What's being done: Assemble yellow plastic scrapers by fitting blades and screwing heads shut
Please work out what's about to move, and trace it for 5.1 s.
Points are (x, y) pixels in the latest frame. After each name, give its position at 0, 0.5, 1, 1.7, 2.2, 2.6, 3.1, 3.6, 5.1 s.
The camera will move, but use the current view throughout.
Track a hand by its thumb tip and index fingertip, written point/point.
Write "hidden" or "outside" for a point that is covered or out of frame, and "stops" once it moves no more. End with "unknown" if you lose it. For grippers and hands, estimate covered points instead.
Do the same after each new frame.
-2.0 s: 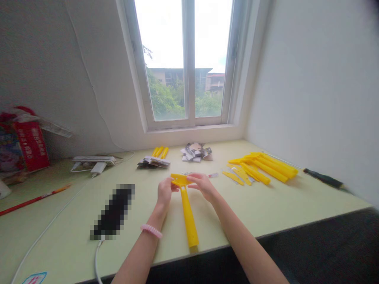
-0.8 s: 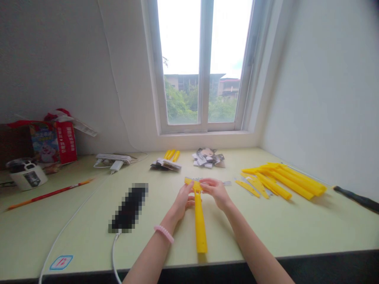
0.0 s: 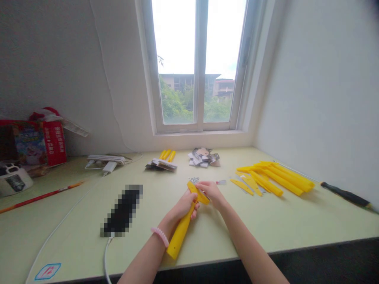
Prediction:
yellow plastic scraper: (184, 219) (185, 220) (183, 219) (179, 214) (180, 215) (183, 218) (183, 219) (183, 219) (180, 210)
left hand: (197, 195)/(200, 194) (198, 195)/(202, 195) (197, 191)/(200, 193) (188, 186)/(190, 187) (190, 186)/(192, 188) (195, 192)/(198, 191) (195, 194)/(199, 191) (196, 192)/(199, 192) (180, 183)/(181, 184)
right hand: (195, 185)/(194, 188) (195, 189)/(196, 191) (197, 184)/(196, 185) (218, 180)/(214, 179) (210, 187)/(207, 187) (194, 186)/(192, 187) (190, 189)/(191, 187) (192, 188)/(191, 188) (199, 186)/(196, 187)

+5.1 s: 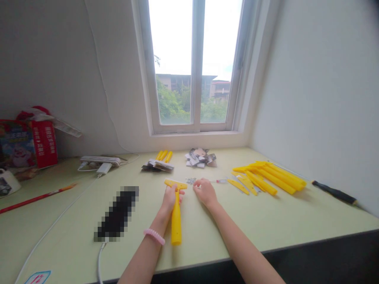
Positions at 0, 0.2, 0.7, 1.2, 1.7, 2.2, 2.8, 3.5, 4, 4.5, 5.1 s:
yellow plastic scraper: (176, 211) (176, 211) (177, 214) (177, 215) (178, 216) (179, 217) (184, 209) (190, 192) (190, 192) (185, 185) (170, 194)
left hand: (177, 184)/(178, 185) (178, 185)/(180, 185) (181, 184)/(183, 185) (185, 186)/(186, 188) (186, 187)/(188, 189) (189, 188)/(194, 190) (186, 194)/(181, 181) (187, 203)/(195, 188) (185, 204)/(197, 190) (184, 196)/(191, 182) (175, 179)/(173, 170)
right hand: (196, 187)/(193, 187) (197, 187)/(194, 189) (195, 186)/(195, 187) (189, 189)/(190, 189) (190, 189)/(191, 186) (194, 191)/(193, 189) (196, 189)/(195, 188) (196, 188)/(196, 187) (197, 189)/(196, 186) (198, 176)/(193, 177) (189, 183)/(186, 182)

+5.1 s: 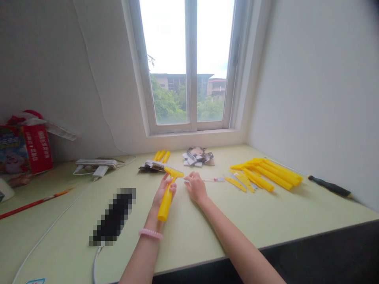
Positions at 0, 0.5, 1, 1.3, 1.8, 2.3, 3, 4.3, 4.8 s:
small clear-handled screwdriver: (216, 180) (216, 180) (216, 180) (216, 180) (216, 180) (216, 180) (216, 180) (206, 176) (204, 176)
left hand: (172, 179)/(170, 170) (171, 180)/(169, 170) (177, 184)/(175, 174) stops
right hand: (187, 182)/(184, 181) (188, 179)/(184, 181) (195, 173)/(193, 171) (187, 179)/(186, 178) (188, 181)/(188, 178) (188, 182)/(189, 179) (188, 182)/(188, 178) (208, 173)/(208, 174) (206, 174)/(205, 176)

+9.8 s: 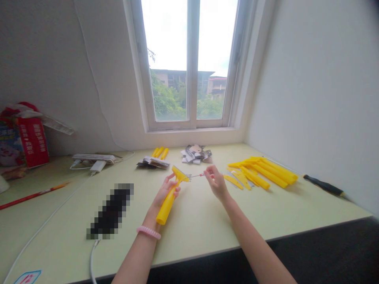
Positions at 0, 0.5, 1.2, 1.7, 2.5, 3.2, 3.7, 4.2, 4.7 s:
small clear-handled screwdriver: (202, 175) (202, 176) (201, 177) (201, 175) (202, 176) (202, 175) (214, 174) (215, 179) (215, 179)
right hand: (206, 172)/(207, 173) (205, 173)/(206, 175) (203, 174)/(206, 177) (203, 173)/(205, 175) (202, 174)/(205, 176) (203, 173)/(204, 175) (215, 174)/(214, 174) (195, 176)/(189, 173) (196, 175)/(193, 179)

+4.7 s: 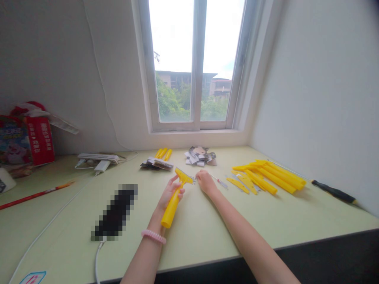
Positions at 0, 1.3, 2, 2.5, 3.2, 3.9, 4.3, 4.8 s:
small clear-handled screwdriver: (220, 182) (220, 182) (220, 182) (217, 178) (216, 170) (205, 175) stops
left hand: (183, 183)/(179, 173) (187, 187)/(185, 176) stops
right hand: (200, 177)/(196, 181) (189, 178)/(188, 177) (190, 178)/(191, 178) (216, 177)/(215, 175) (220, 169)/(219, 169) (210, 176)/(208, 174) (208, 176)/(208, 175) (213, 176)/(206, 172)

